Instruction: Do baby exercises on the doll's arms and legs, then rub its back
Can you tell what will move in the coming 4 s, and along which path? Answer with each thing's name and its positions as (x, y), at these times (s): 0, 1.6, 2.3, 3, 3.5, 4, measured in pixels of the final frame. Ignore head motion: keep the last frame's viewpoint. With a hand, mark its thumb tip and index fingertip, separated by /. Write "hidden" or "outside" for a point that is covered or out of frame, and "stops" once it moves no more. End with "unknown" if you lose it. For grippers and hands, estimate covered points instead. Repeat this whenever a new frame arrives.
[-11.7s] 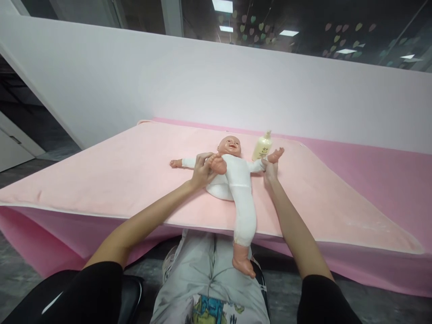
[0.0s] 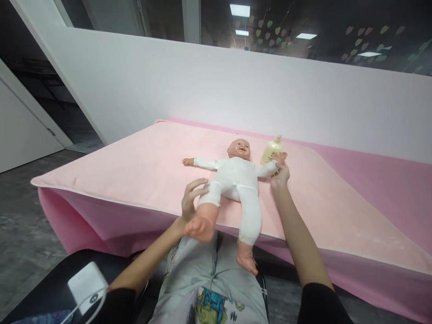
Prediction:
left hand: (207, 201)/(206, 190) (218, 226)/(227, 213) (216, 182)/(220, 173) (216, 161)/(211, 146) (225, 160)/(222, 149) (221, 156)/(217, 145)

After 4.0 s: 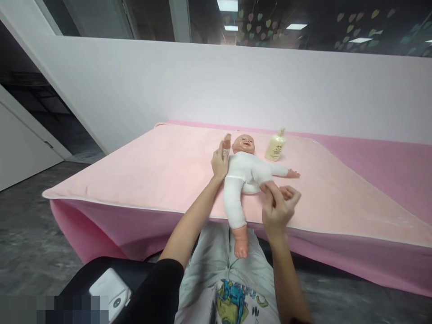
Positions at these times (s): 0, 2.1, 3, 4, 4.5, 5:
left hand: (227, 153)/(223, 143) (216, 153)/(208, 148) (230, 157)/(229, 147) (232, 159)/(233, 147) (230, 155)/(223, 145) (223, 150)/(217, 145)
right hand: (269, 190)/(264, 184) (279, 215)/(280, 212) (272, 190)/(274, 187) (259, 173)/(258, 172) (271, 193)/(272, 191) (271, 224)/(274, 223)

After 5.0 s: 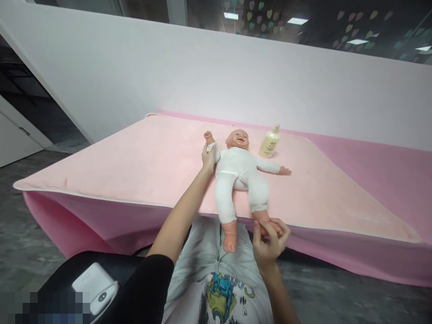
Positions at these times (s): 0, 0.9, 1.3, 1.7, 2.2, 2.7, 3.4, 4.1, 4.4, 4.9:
left hand: (217, 146)/(210, 140) (232, 159)/(234, 150) (219, 145)/(213, 139) (217, 146)/(211, 140) (227, 157)/(231, 148) unknown
right hand: (261, 220)/(264, 220) (258, 181)/(259, 178) (256, 225)/(256, 225) (258, 223)/(260, 224) (252, 178)/(251, 175) (257, 213)/(258, 211) (268, 181)/(269, 178) (258, 197)/(259, 194) (250, 179)/(251, 173) (258, 183)/(259, 179)

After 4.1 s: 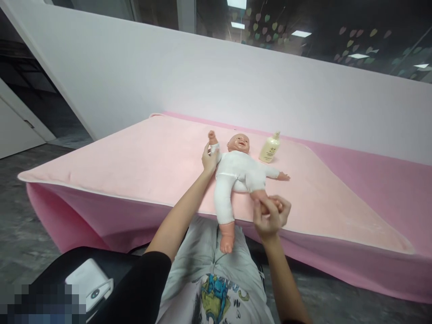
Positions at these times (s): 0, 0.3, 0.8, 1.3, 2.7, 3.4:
left hand: (218, 151)/(212, 143) (228, 157)/(227, 147) (220, 151)/(214, 143) (217, 151)/(211, 144) (209, 141)/(208, 144) (208, 142)/(199, 141)
right hand: (256, 200)/(257, 197) (249, 182)/(251, 176) (257, 187)/(258, 182) (263, 212)/(266, 210) (256, 223)/(262, 214) (263, 166)/(260, 166)

